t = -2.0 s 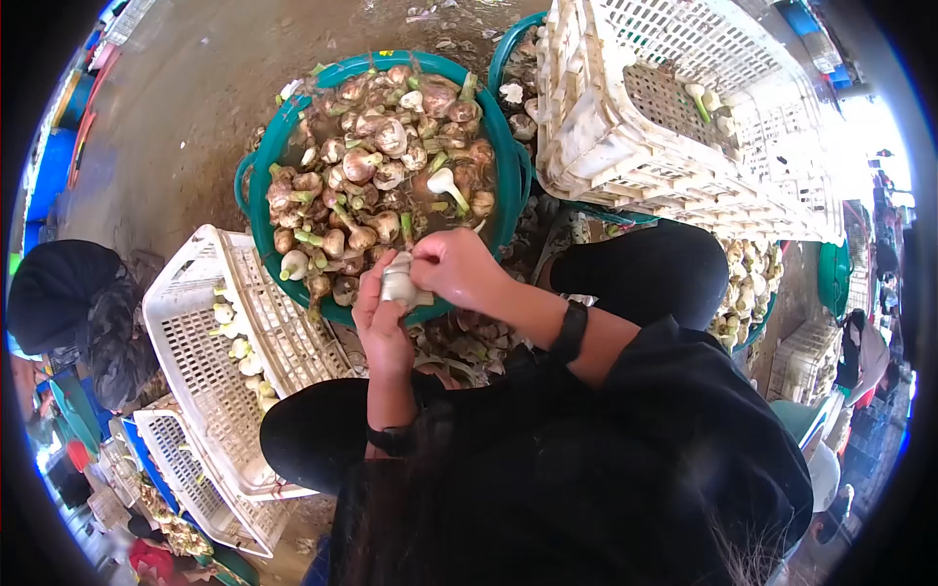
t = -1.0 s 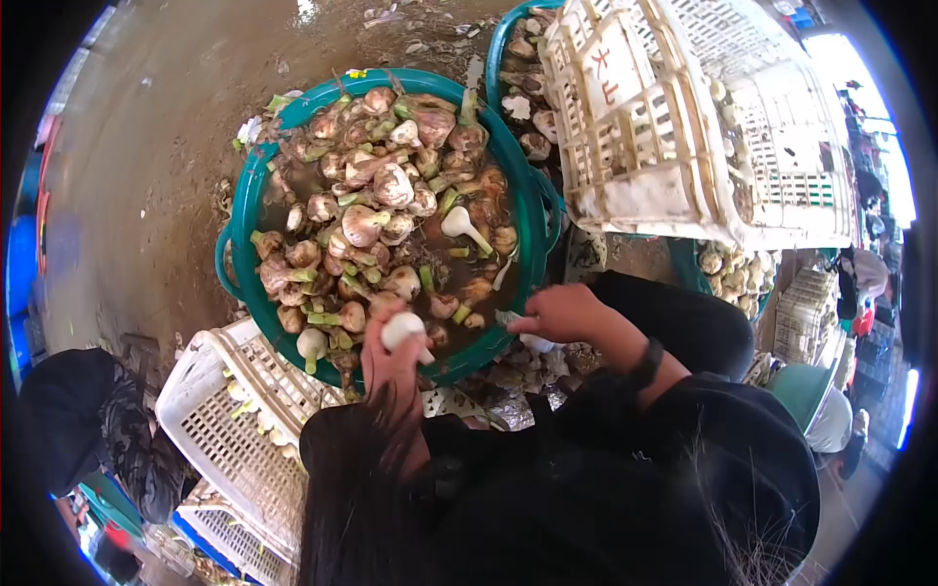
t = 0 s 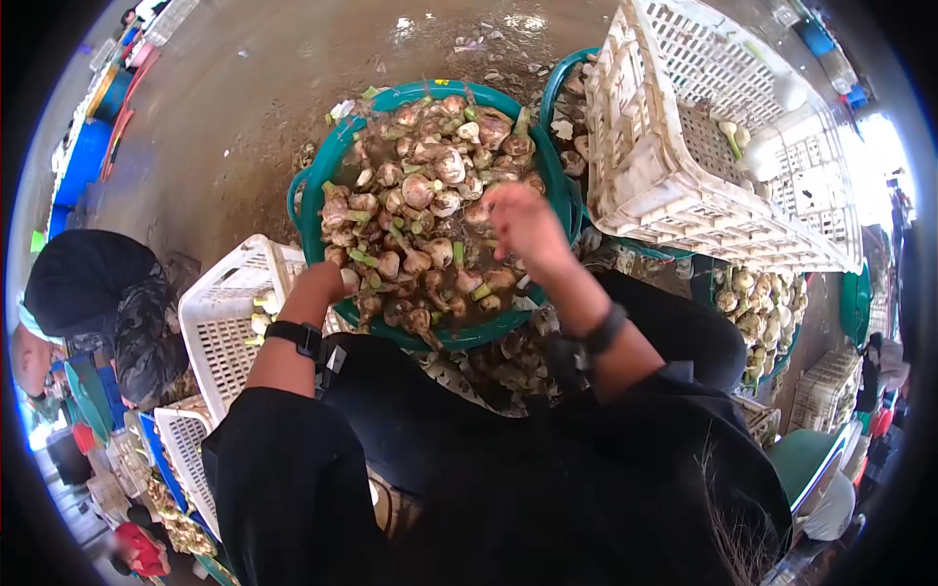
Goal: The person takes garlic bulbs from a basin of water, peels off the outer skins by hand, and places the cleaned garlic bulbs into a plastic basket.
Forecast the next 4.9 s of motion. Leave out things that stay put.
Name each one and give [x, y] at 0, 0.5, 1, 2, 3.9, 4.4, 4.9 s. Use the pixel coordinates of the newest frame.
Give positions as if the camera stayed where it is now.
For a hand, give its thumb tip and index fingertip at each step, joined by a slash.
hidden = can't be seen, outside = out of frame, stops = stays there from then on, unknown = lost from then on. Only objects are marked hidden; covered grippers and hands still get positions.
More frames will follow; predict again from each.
pale garlic bulb with short stem: [347, 280] [259, 364] hidden hidden hidden hidden hidden
garlic bulb with green stem: [500, 278] [496, 278] [501, 319] [502, 314] [291, 421] hidden hidden
left hand: [352, 285]/[335, 275] [242, 363]/[223, 346] [496, 284]/[496, 300] [475, 308]/[482, 289] [276, 387]/[267, 380] [499, 288]/[500, 290] [502, 301]/[504, 289]
right hand: [502, 206]/[488, 201] [488, 268]/[493, 255] [516, 329]/[526, 329] [544, 292]/[525, 299] [524, 288]/[525, 277] [513, 321]/[510, 313] [521, 315]/[518, 320]

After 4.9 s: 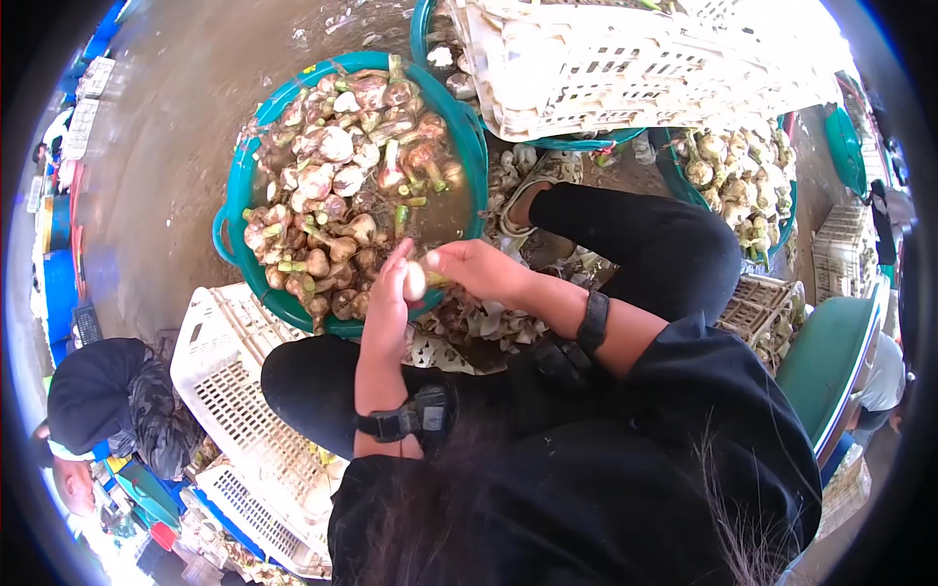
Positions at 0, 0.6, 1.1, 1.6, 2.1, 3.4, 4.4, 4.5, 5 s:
garlic bulb with green stem: [415, 280] [406, 267] [402, 308] [424, 285] [362, 295] hidden hidden hidden hidden
garlic bulb with green stem: hidden hidden hidden hidden hidden [385, 269] [394, 275] [369, 265] [329, 304]
left hand: [406, 260]/[411, 246] [400, 268]/[395, 250] [380, 252]/[412, 282] [428, 289]/[433, 262] [330, 279]/[350, 276] [356, 273]/[381, 279] [393, 276]/[390, 255] [350, 272]/[355, 255] [298, 309]/[307, 300]
right hand: [432, 268]/[436, 273] [441, 271]/[434, 270] [441, 300]/[437, 292] [438, 256]/[433, 267] [536, 245]/[527, 258] [406, 266]/[410, 260] [432, 241]/[415, 239] [462, 243]/[443, 236] [414, 297]/[418, 251]

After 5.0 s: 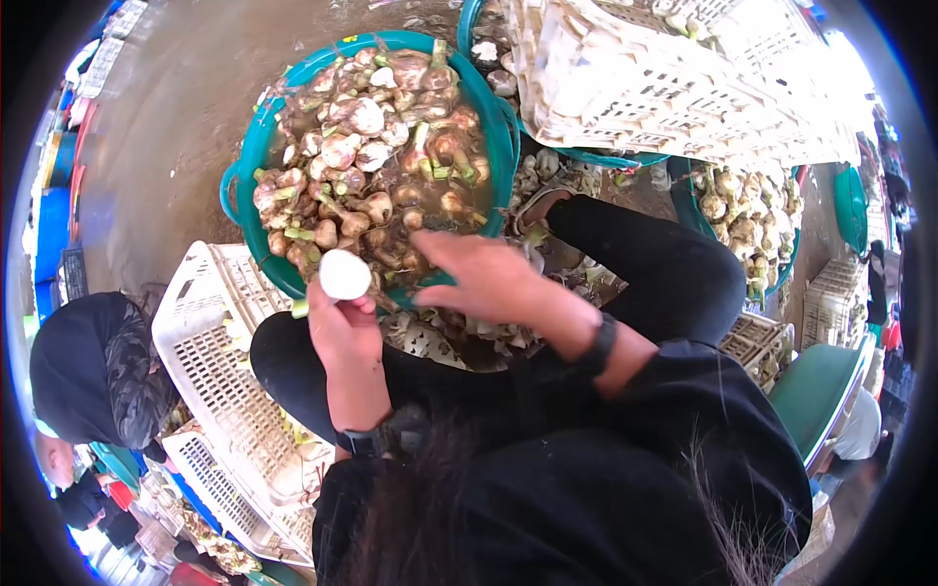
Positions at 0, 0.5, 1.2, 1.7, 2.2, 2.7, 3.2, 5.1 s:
small garlic bulb with green stem: hidden [408, 235] [435, 266] [405, 238] [420, 238] hidden hidden hidden
garlic bulb with green stem: hidden hidden hidden hidden hidden [403, 225] [425, 253] hidden
left hand: [309, 276]/[320, 268] [381, 230]/[398, 239] [445, 268]/[437, 230] [387, 235]/[387, 233] [357, 242]/[370, 235] [351, 246]/[372, 251] [410, 228]/[418, 220] [327, 248]/[360, 252]
right hand: [436, 281]/[445, 236] [432, 238]/[440, 243] [447, 242]/[448, 251] [473, 286]/[465, 275] [440, 192]/[415, 207] [412, 240]/[425, 241] [446, 240]/[442, 258] [416, 213]/[409, 208]

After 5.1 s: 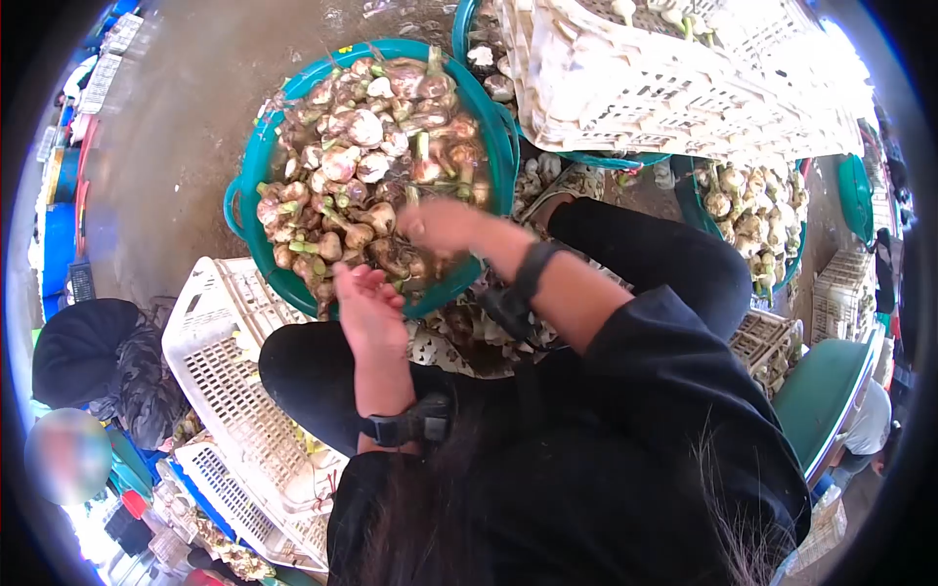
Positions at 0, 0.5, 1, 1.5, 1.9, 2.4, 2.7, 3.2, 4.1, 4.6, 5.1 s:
garlic bulb with green stem: [412, 223] [409, 277] [422, 294] [425, 283] [436, 271] [386, 276] [398, 276] [396, 285] hidden hidden hidden
garlic bulb with green stem: hidden [414, 223] [414, 223] [414, 223] [414, 223] [414, 223] [414, 223] [414, 223] [425, 249] [432, 267] [438, 264]
left hand: [329, 263]/[362, 265] [370, 246]/[401, 254] [421, 244]/[416, 278] [426, 256]/[429, 252] [432, 281]/[432, 254] [353, 261]/[370, 276] [385, 265]/[385, 294] [379, 266]/[386, 276] [377, 262]/[386, 259] [411, 247]/[403, 240] [424, 253]/[418, 228]
right hand: [417, 224]/[410, 220] [418, 253]/[419, 248] [441, 285]/[450, 294] [444, 258]/[434, 280] [447, 246]/[437, 258] [507, 273]/[500, 262] [432, 277]/[448, 287] [520, 230]/[512, 237] [433, 235]/[437, 218] [455, 287]/[463, 283] [455, 276]/[461, 274]

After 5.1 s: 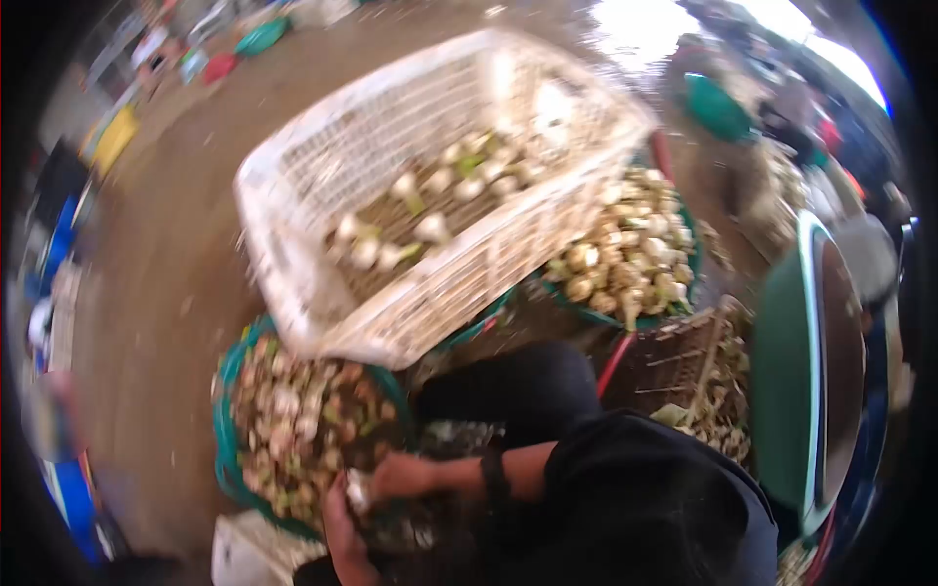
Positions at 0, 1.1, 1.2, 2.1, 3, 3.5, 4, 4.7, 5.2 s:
garlic bulb with green stem: [359, 491] [350, 475] [358, 462] hidden hidden hidden hidden hidden hidden
garlic bulb with thick stem: hidden hidden hidden hidden [367, 507] [344, 505] [353, 517] outside hidden
left hand: [348, 487]/[341, 470] [346, 512]/[356, 506] [389, 527]/[356, 509] [339, 511]/[340, 506] [374, 516]/[352, 486] [335, 508]/[330, 503] [330, 508]/[339, 508] outside [353, 480]/[344, 471]
right hand: [380, 491]/[386, 486] [347, 497]/[330, 464] [359, 485]/[336, 452] [369, 452]/[381, 445] [373, 486]/[381, 491] [432, 507]/[429, 500] [373, 517]/[375, 513] [371, 429]/[375, 419] [380, 482]/[375, 477]

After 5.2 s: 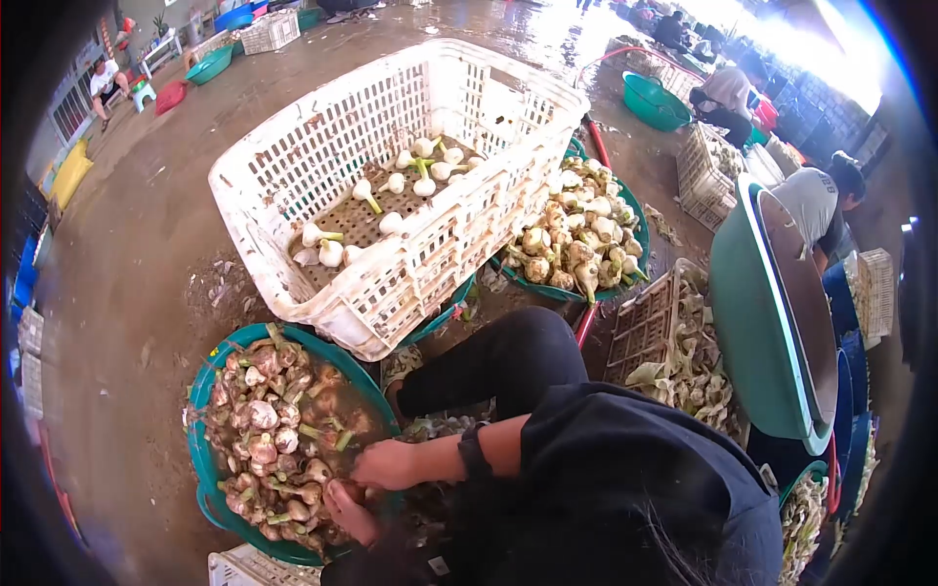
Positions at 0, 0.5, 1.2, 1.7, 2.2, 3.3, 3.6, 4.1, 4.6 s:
large garlic bulb with green stem: [352, 491] [365, 507] [373, 520] [348, 515] [344, 526] [341, 536] outside hidden hidden
brown garlic bulb with green stem: hidden hidden [344, 481] [344, 481] [344, 481] [344, 481] [347, 476] [324, 511] [342, 519]
left hand: [346, 482]/[333, 475] [340, 497]/[339, 475] [330, 522]/[347, 511] [340, 517]/[334, 515] [316, 531]/[329, 531] [322, 546]/[335, 545] outside [316, 497]/[329, 491] [342, 493]/[352, 497]
right hand: [374, 479]/[367, 476] [368, 493]/[385, 499] [397, 488]/[403, 498] [364, 513]/[347, 512] [443, 484]/[438, 478] [403, 487]/[412, 479] [369, 472]/[369, 460] [332, 489]/[310, 474] [367, 495]/[371, 489]

